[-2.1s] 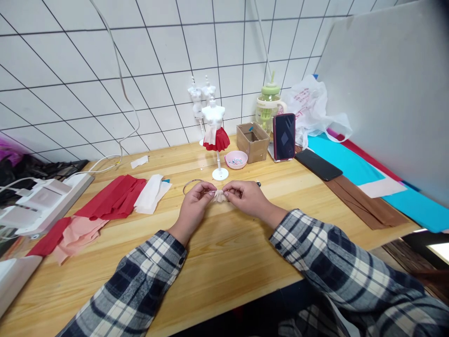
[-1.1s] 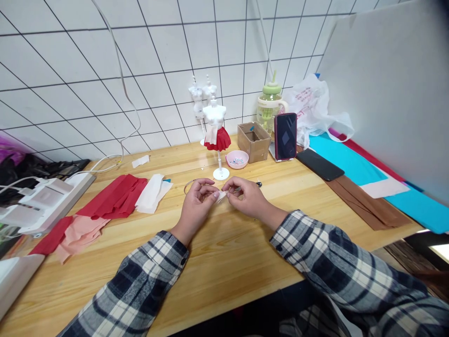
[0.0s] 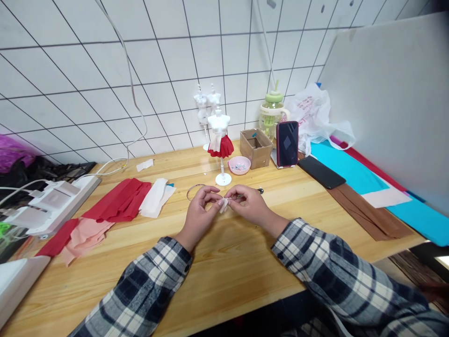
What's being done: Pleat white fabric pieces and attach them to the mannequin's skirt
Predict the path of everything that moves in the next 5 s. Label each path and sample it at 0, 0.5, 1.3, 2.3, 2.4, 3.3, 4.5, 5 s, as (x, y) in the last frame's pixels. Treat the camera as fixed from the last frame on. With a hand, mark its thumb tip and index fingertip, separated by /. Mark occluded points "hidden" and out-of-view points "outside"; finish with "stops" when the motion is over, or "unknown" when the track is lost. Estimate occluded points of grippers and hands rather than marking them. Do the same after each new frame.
small pleated white fabric piece: (224, 204) (225, 152) (226, 142) (227, 142) (227, 142) (223, 144) (222, 148) (234, 170)
small mannequin with red skirt: (220, 145) (220, 144) (220, 142) (223, 149) (221, 149) (224, 150) (212, 142) (203, 143)
right hand: (227, 201)/(226, 200) (232, 149)/(230, 148) (227, 137)/(228, 137) (228, 136)/(231, 139) (229, 136)/(232, 140) (227, 139)/(231, 141) (226, 139)/(226, 142) (242, 162)/(240, 163)

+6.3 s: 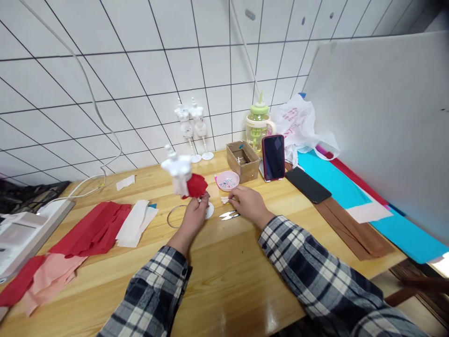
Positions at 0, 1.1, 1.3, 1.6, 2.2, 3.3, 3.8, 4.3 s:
small pleated white fabric piece: (225, 199) (204, 226) (208, 230) (209, 233) (210, 225) (214, 227) stops
left hand: (207, 195)/(209, 200) (211, 230)/(213, 234) (200, 219)/(211, 232) (211, 228)/(215, 227) (208, 222)/(213, 222) (215, 227)/(215, 230) (215, 228)/(216, 230) (210, 221)/(208, 214)
right hand: (231, 199)/(230, 199) (216, 227)/(210, 227) (220, 230)/(211, 232) (223, 230)/(212, 235) (217, 224)/(215, 223) (218, 226)/(218, 226) (218, 227)/(216, 226) (218, 222)/(218, 223)

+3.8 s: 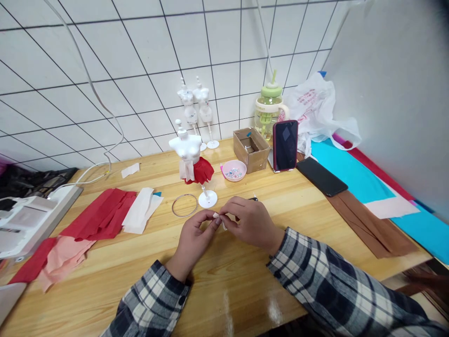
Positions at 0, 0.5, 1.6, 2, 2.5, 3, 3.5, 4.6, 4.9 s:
left hand: (220, 219)/(220, 220) (214, 212)/(213, 204) (217, 214)/(222, 209) (221, 216)/(224, 212) (220, 215)/(219, 203) (221, 215)/(218, 202) (226, 220)/(218, 202) (212, 216)/(211, 215) (217, 219)/(217, 218)
right hand: (223, 217)/(220, 216) (223, 213)/(223, 214) (221, 217)/(218, 213) (219, 216)/(220, 211) (221, 214)/(219, 206) (222, 212)/(222, 214) (225, 205)/(221, 205) (221, 217)/(220, 211) (224, 213)/(221, 199)

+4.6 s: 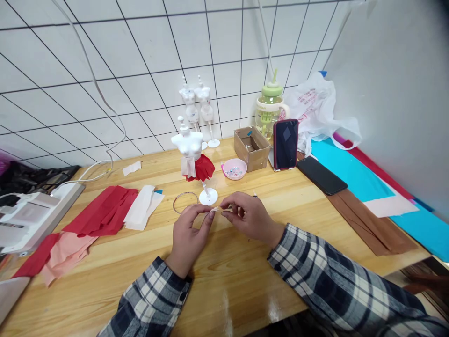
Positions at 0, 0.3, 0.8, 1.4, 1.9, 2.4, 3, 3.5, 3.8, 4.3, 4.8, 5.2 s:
small pleated white fabric piece: (220, 211) (220, 213) (219, 221) stops
thin tape roll ring: (186, 202) (186, 202) (186, 202) (169, 200) (201, 203) (202, 207) (195, 209) (200, 208) (201, 212) (180, 201) stops
tiny strip of white tape: hidden hidden hidden hidden hidden hidden hidden hidden hidden (218, 207) (207, 219) (207, 219)
left hand: (212, 212)/(212, 212) (218, 216)/(218, 215) (193, 216)/(193, 208) (171, 201)/(171, 201) (201, 212)/(201, 206) (210, 222)/(214, 206) (208, 223)/(215, 211) (205, 219)/(211, 220) (206, 218)/(209, 225) (189, 209)/(187, 207) (207, 221)/(211, 225) (204, 219)/(212, 218)
right hand: (222, 213)/(221, 208) (224, 210)/(221, 196) (230, 212)/(227, 204) (235, 197)/(229, 191) (212, 204)/(207, 191) (209, 216)/(206, 207) (213, 216)/(211, 210) (212, 213)/(211, 210) (211, 218)/(210, 218) (216, 209)/(215, 209) (211, 218)/(209, 219) (218, 212)/(214, 206)

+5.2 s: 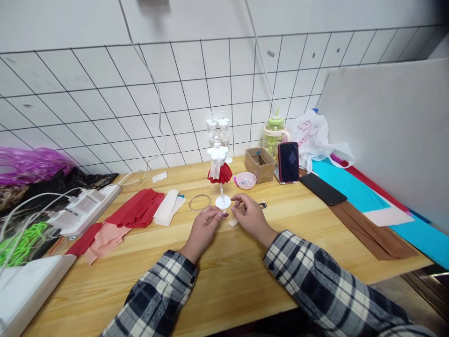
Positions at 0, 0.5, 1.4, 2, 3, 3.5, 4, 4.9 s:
right hand: (233, 209)/(231, 204) (229, 211)/(227, 211) (224, 219)/(216, 214) (227, 215)/(224, 213) (228, 215)/(225, 214) (229, 216)/(225, 214) (227, 217)/(222, 217) (230, 216)/(226, 215)

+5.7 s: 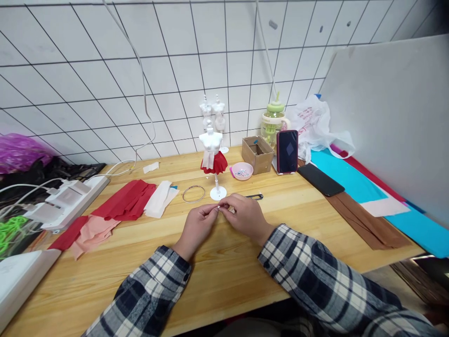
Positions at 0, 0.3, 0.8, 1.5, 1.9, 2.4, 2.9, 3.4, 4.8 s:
right hand: (222, 208)/(220, 206) (220, 209)/(218, 208) (226, 200)/(228, 200) (259, 146)/(257, 143) (261, 148)/(260, 143) (226, 194)/(224, 193) (219, 205)/(217, 205) (223, 209)/(223, 210) (225, 212)/(219, 186)

